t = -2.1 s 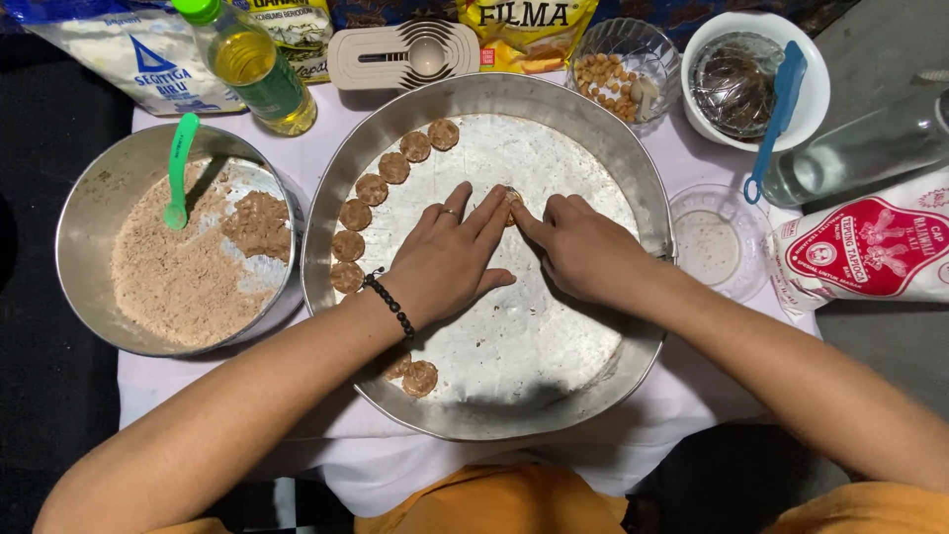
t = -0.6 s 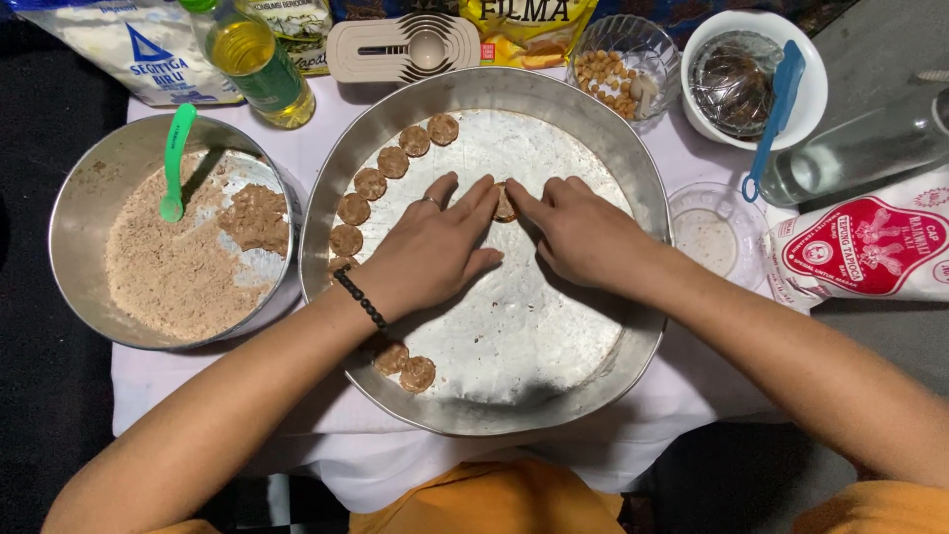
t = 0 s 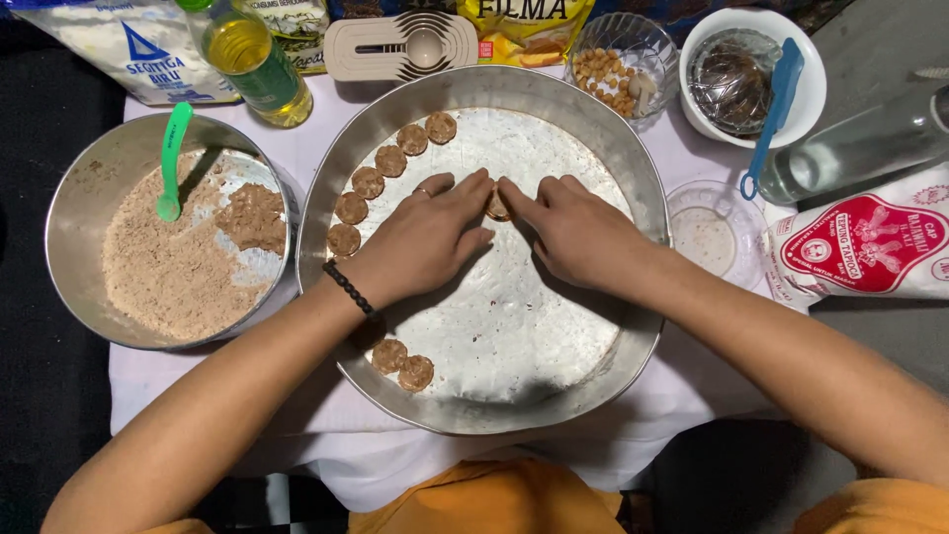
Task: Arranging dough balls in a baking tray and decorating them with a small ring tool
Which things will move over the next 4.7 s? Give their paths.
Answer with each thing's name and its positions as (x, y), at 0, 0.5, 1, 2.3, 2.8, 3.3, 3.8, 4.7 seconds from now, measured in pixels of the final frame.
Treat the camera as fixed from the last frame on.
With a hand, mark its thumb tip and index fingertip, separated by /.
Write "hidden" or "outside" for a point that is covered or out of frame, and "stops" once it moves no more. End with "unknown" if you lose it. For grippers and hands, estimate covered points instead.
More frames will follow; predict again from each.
left hand: (489, 236)/(495, 182) (491, 230)/(483, 182) (491, 270)/(483, 208) (512, 275)/(496, 210) (514, 277)/(498, 207) (512, 280)/(497, 208) (472, 218)/(482, 213) (257, 191)/(249, 189)
right hand: (539, 237)/(503, 187) (547, 224)/(511, 164) (539, 235)/(498, 197) (539, 231)/(505, 177) (545, 243)/(511, 205) (543, 223)/(504, 184) (532, 208)/(533, 201) (571, 198)/(547, 183)

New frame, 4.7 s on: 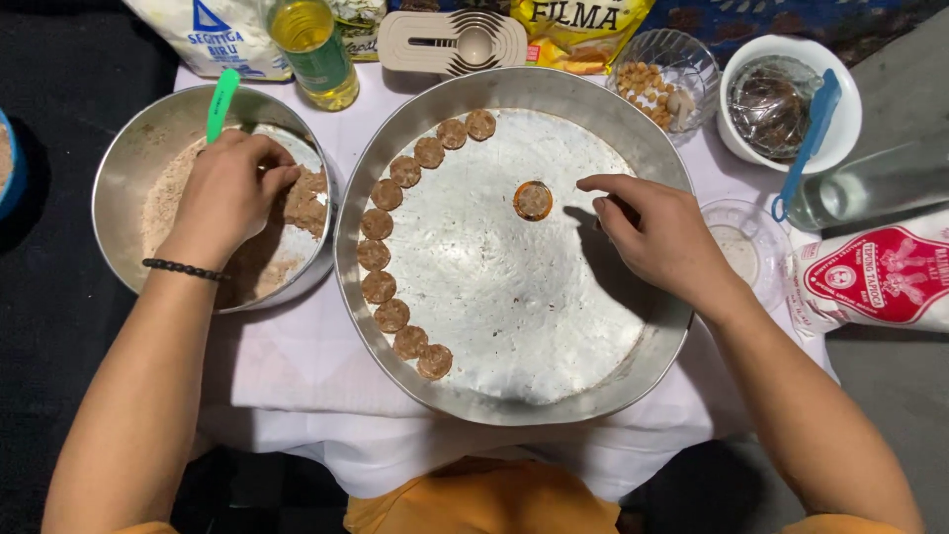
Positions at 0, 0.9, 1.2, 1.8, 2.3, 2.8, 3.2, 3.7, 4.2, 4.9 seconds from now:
small pinch of brown dough: hidden hidden hidden hidden (308, 183) (324, 155) (534, 264) (538, 268) stops
left hand: (294, 171)/(287, 168) (479, 229)/(479, 202) (528, 218)/(500, 176) (292, 174)/(295, 149) (303, 180)/(294, 168) (324, 156)/(311, 149) (538, 281)/(540, 254) (506, 209)/(511, 189) (528, 267)/(525, 203) (537, 283)/(528, 209)
right hand: (605, 205)/(582, 188) (529, 222)/(509, 191) (514, 229)/(505, 193) (535, 262)/(521, 255) (539, 253)/(526, 246) (563, 222)/(540, 212) (545, 265)/(522, 267) (535, 273)/(535, 275) (562, 234)/(539, 192) (566, 231)/(533, 180)

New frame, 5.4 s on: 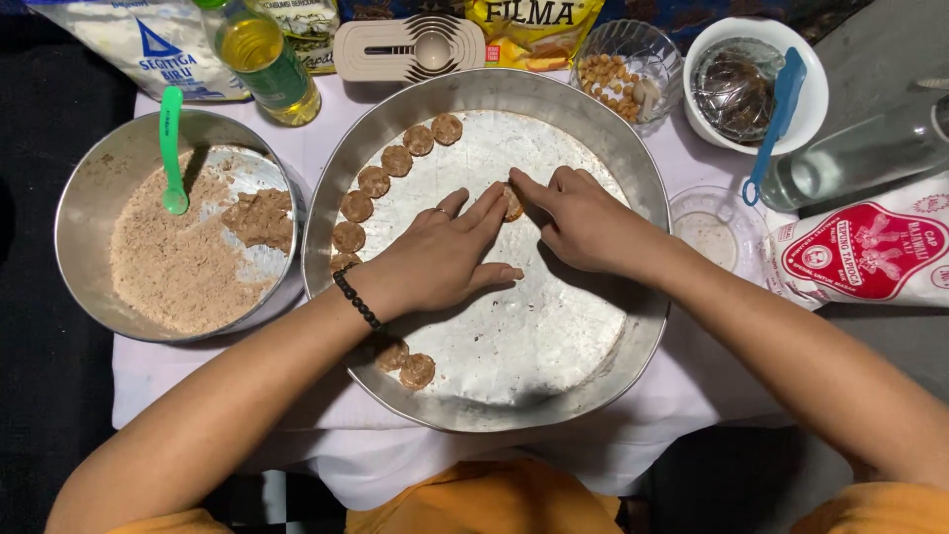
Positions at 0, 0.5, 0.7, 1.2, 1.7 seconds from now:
left hand: (521, 275)/(502, 205) (516, 271)/(500, 202) (492, 242)/(503, 176) (515, 268)/(509, 193) (521, 263)/(515, 190)
right hand: (549, 226)/(513, 173) (542, 229)/(514, 177) (541, 234)/(500, 205) (551, 218)/(509, 198) (554, 219)/(511, 195)

